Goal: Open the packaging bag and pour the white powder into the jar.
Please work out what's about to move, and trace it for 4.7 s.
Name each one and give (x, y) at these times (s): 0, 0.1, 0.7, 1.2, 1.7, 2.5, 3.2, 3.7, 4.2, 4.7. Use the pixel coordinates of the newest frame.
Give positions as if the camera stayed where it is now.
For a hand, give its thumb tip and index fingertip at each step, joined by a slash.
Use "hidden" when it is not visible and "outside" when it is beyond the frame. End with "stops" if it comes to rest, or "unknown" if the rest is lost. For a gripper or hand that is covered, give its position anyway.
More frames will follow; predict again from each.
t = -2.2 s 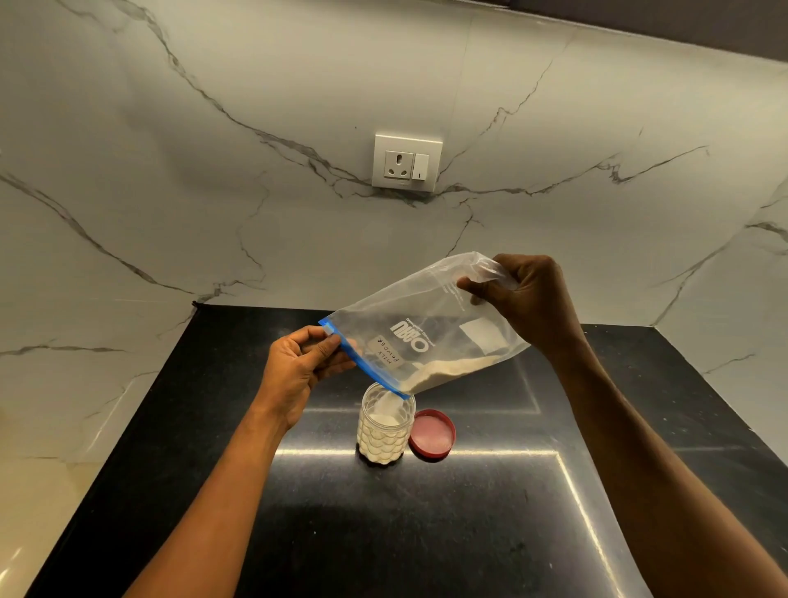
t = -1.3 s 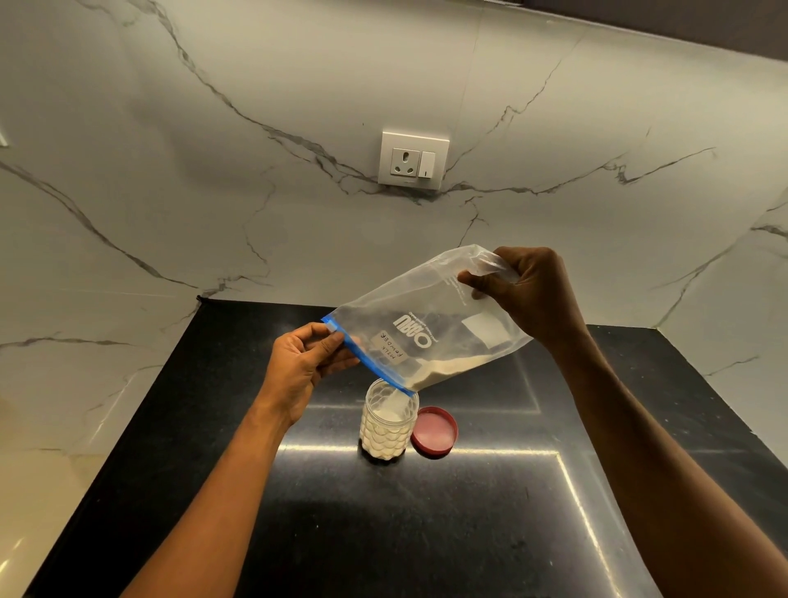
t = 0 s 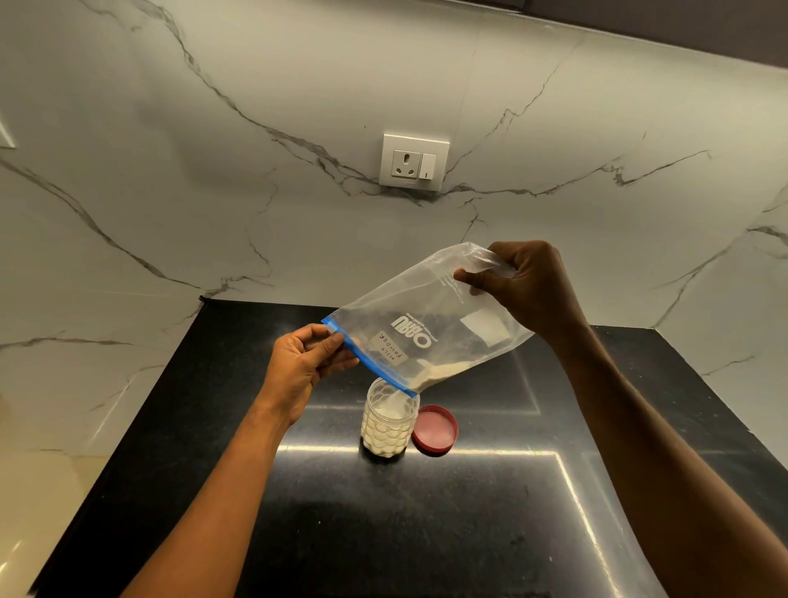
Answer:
clear plastic bag with blue zipper: (431, 318) (431, 317) (424, 315) (414, 316) (409, 316) (400, 319) (392, 323) (392, 327) (397, 332) (393, 335)
left hand: (338, 337)/(345, 332) (339, 337)/(344, 331) (335, 339)/(341, 331) (329, 342)/(336, 336) (326, 342)/(333, 337) (320, 349)/(327, 343) (315, 356)/(321, 347) (345, 368)/(352, 360) stops
right hand: (461, 270)/(472, 275) (460, 269)/(472, 274) (449, 266)/(465, 273) (434, 266)/(444, 267) (427, 267)/(437, 264) (414, 270)/(422, 267) (401, 274)/(415, 275) (415, 313)/(421, 289) (442, 328)/(439, 313) (438, 322)/(444, 315)

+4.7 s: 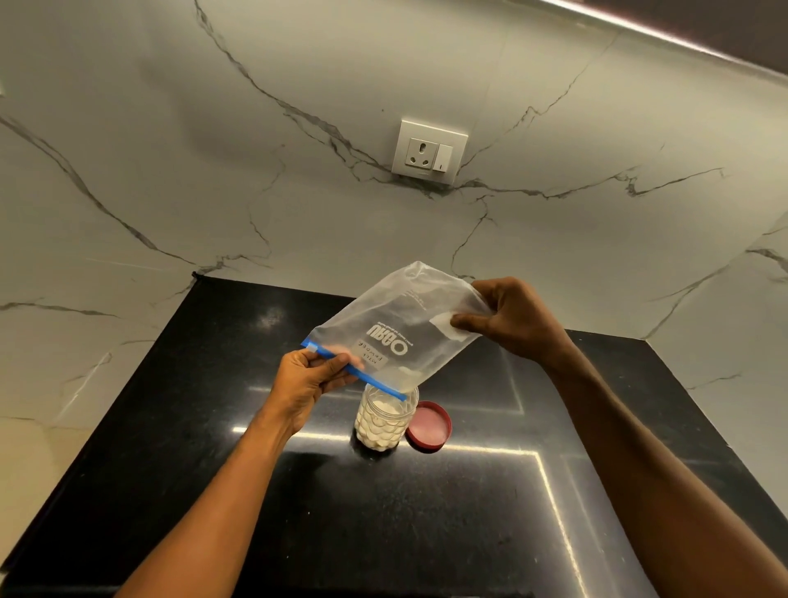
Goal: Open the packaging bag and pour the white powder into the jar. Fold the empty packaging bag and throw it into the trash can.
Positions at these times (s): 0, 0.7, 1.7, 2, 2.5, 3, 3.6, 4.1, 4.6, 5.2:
clear plastic bag with blue zipper: (399, 329) (391, 332) (393, 329) (392, 334) (408, 325) (440, 337) (418, 357) (413, 350) (427, 351) (441, 343)
left hand: (343, 357)/(349, 351) (339, 358)/(345, 350) (344, 360)/(347, 351) (344, 361)/(348, 354) (346, 346)/(351, 338) (419, 289)/(418, 284) (462, 280)/(458, 270) (467, 271)/(462, 265) (458, 268)/(455, 265) (422, 261)/(414, 260)
right hand: (448, 320)/(454, 313) (438, 317)/(448, 315) (443, 316)/(458, 316) (444, 325)/(458, 324) (468, 327)/(470, 319) (536, 356)/(540, 324) (464, 273)/(471, 251) (469, 278)/(468, 280) (490, 273)/(490, 274) (522, 268)/(523, 269)

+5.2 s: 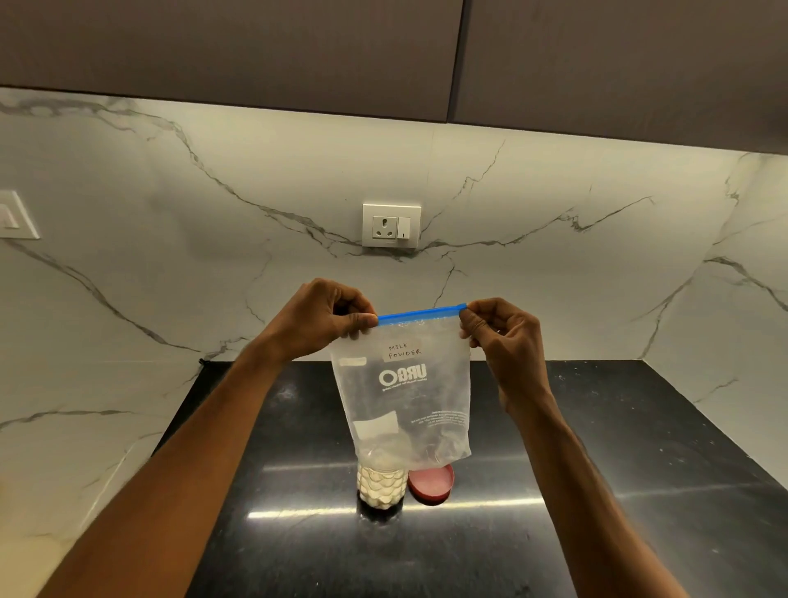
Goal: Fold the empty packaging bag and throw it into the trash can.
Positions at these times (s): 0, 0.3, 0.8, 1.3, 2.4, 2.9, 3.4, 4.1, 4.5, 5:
clear plastic bag with blue zipper: (405, 388) (408, 385) (409, 378) (404, 383) (381, 361) (392, 396) (394, 401) (392, 397) (395, 393) (396, 389)
left hand: (377, 319)/(374, 319) (359, 319)/(358, 318) (344, 321)/(344, 321) (392, 349)/(397, 342) (330, 346)/(337, 345) (308, 389)/(322, 393) (336, 386)/(341, 367) (345, 323)/(343, 320) (393, 404)/(390, 390) (383, 391)/(382, 371)
right hand: (464, 312)/(464, 313) (471, 313)/(470, 313) (474, 310)/(474, 308) (439, 306)/(435, 307) (435, 370)/(427, 362) (459, 387)/(450, 388) (484, 382)/(468, 394) (380, 384)/(380, 376) (393, 378)/(395, 364) (412, 391)/(403, 372)

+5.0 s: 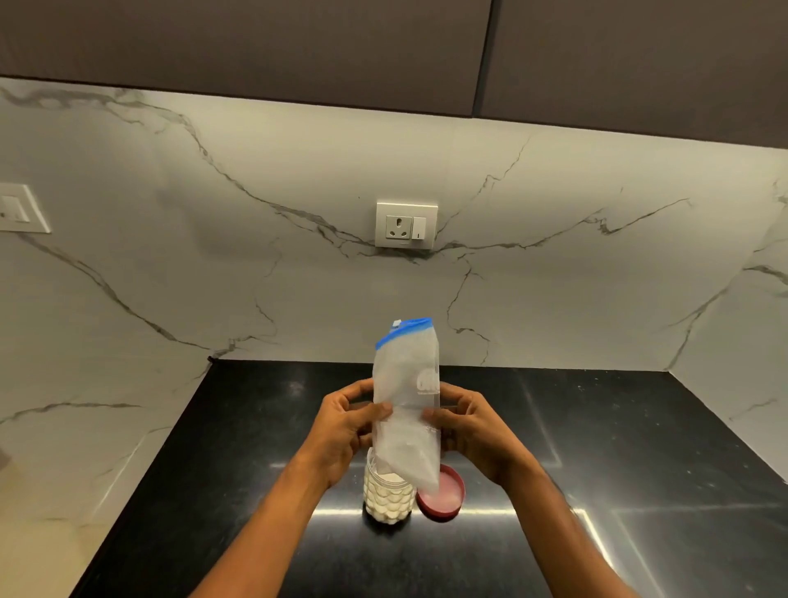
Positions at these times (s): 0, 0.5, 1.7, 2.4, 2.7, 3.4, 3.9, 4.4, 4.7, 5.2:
clear plastic bag with blue zipper: (406, 403) (415, 404) (412, 464) (392, 479) (355, 460) (194, 476) (25, 500) (68, 551) (104, 571) (102, 592)
left hand: (393, 405)/(392, 382) (385, 412)/(399, 394) (416, 485)/(411, 451) (381, 499)/(380, 460) (373, 466)/(350, 453) (173, 494)/(161, 474) (12, 530)/(4, 520) (64, 569)/(51, 571) (97, 586)/(93, 591) outside
right hand: (423, 406)/(414, 384) (435, 400)/(416, 391) (429, 435)/(414, 435) (386, 463)/(389, 450) (354, 450)/(361, 449) (217, 445)/(221, 448) (44, 478)/(49, 458) (94, 519)/(93, 514) (120, 536)/(122, 533) (133, 534)/(138, 531)

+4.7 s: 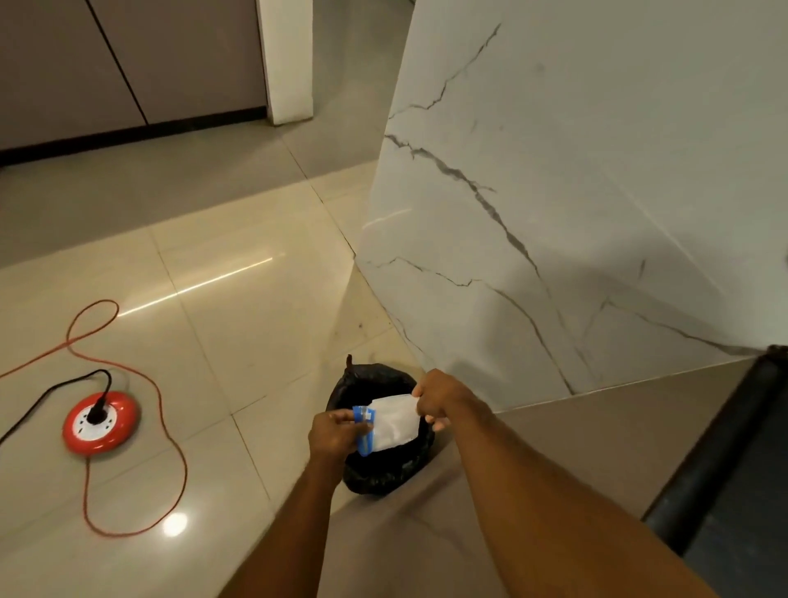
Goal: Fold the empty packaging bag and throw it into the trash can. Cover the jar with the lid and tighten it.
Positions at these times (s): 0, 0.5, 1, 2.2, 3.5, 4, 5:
clear plastic bag with blue zipper: (387, 423) (371, 435) (371, 435) hidden hidden hidden hidden
left hand: (373, 426)/(365, 421) (364, 466)/(345, 439) (389, 434)/(382, 416) unknown
right hand: (420, 407)/(418, 395) (423, 406)/(423, 395) (445, 397)/(438, 394) unknown

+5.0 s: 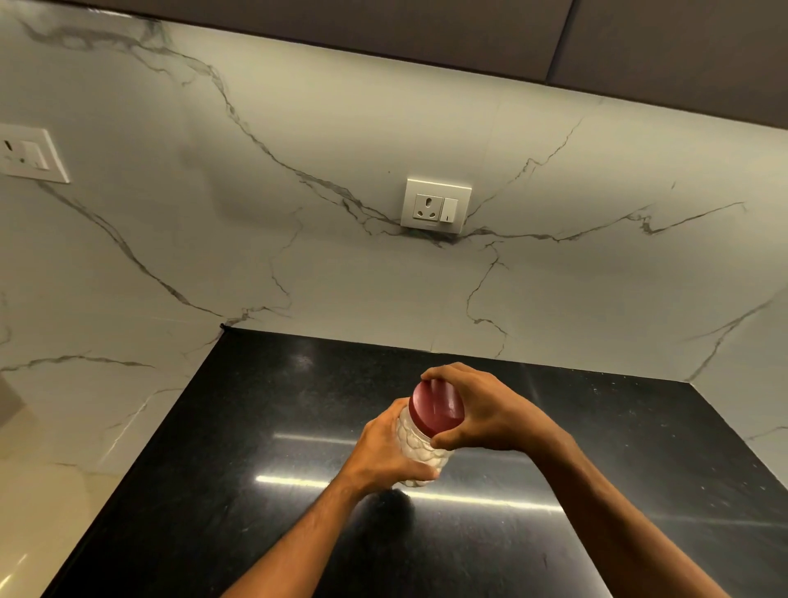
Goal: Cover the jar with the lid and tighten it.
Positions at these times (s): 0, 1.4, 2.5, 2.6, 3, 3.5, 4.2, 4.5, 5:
clear textured jar: (422, 441) (421, 437) (416, 428) (415, 426) (422, 427) (420, 426) (414, 427) (414, 428) (411, 418)
red jar lid: (437, 408) (434, 407) (426, 393) (426, 394) (434, 392) (432, 394) (427, 398) (424, 399) (415, 392)
left hand: (442, 469)/(421, 404) (439, 463)/(422, 396) (437, 451)/(416, 386) (437, 450)/(416, 382) (441, 453)/(422, 387) (439, 455)/(419, 387) (433, 454)/(418, 389) (433, 454)/(415, 391) (430, 442)/(401, 378)
right hand: (428, 441)/(422, 371) (426, 439)/(425, 371) (420, 422)/(438, 371) (415, 427)/(444, 375) (411, 416)/(437, 363) (415, 424)/(443, 373) (418, 433)/(414, 363) (409, 431)/(417, 363) (405, 437)/(431, 370)

